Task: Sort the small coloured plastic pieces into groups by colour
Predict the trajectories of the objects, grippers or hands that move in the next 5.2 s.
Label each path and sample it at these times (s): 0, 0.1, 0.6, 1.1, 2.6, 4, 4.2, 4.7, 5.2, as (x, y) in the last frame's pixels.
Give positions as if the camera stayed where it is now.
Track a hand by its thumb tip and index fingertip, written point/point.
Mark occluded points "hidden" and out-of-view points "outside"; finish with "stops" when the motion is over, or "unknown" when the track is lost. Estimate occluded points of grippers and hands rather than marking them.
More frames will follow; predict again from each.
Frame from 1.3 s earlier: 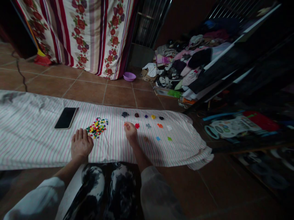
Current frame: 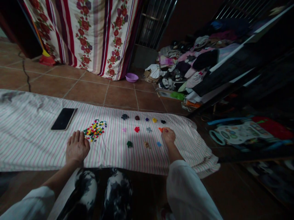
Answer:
small light blue plastic piece: hidden hidden hidden hidden hidden (104, 130) (103, 132) (106, 136) (126, 134)

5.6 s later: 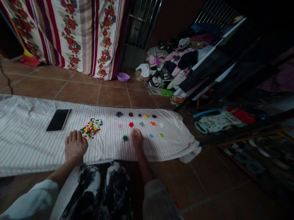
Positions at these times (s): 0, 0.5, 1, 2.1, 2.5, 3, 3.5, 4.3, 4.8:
small light blue plastic piece: (133, 131) (152, 135) (154, 137) (152, 136) (152, 135) (152, 135) hidden hidden hidden
right hand: (133, 132)/(133, 130) (152, 136)/(151, 134) (155, 139)/(153, 137) (151, 136)/(151, 134) (150, 136)/(151, 133) (151, 135)/(151, 133) (147, 140)/(145, 138) (136, 137)/(134, 135) (102, 138)/(98, 137)

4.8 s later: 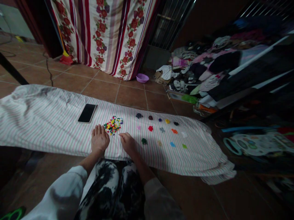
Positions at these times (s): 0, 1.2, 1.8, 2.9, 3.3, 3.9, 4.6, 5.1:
small lime green plastic piece: hidden (115, 132) (118, 132) (166, 140) (187, 148) (185, 147) (185, 148) hidden
right hand: (122, 137)/(118, 135) (116, 134)/(115, 133) (118, 134)/(117, 133) (170, 140)/(168, 138) (191, 150)/(189, 148) (184, 150)/(183, 145) (187, 148)/(187, 147) (185, 159)/(185, 156)

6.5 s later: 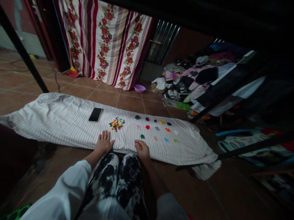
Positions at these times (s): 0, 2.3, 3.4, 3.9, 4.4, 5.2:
small dark grey plastic piece: hidden (122, 129) (140, 120) hidden hidden hidden
left hand: (114, 140)/(109, 133) (112, 129)/(110, 128) stops
right hand: (137, 144)/(134, 142) (122, 130)/(121, 129) (141, 122)/(139, 120) (141, 121)/(139, 119) (123, 128)/(120, 127) (118, 130)/(115, 128)

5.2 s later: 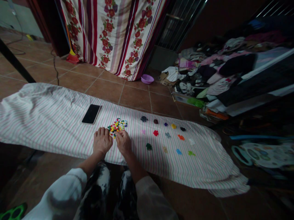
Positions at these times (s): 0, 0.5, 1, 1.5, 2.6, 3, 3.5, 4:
small dark grey plastic piece: hidden (115, 136) (121, 133) (125, 131) hidden hidden hidden hidden
right hand: (117, 136)/(114, 133) (117, 136)/(114, 135) (122, 134)/(121, 132) (127, 133)/(125, 131) unknown

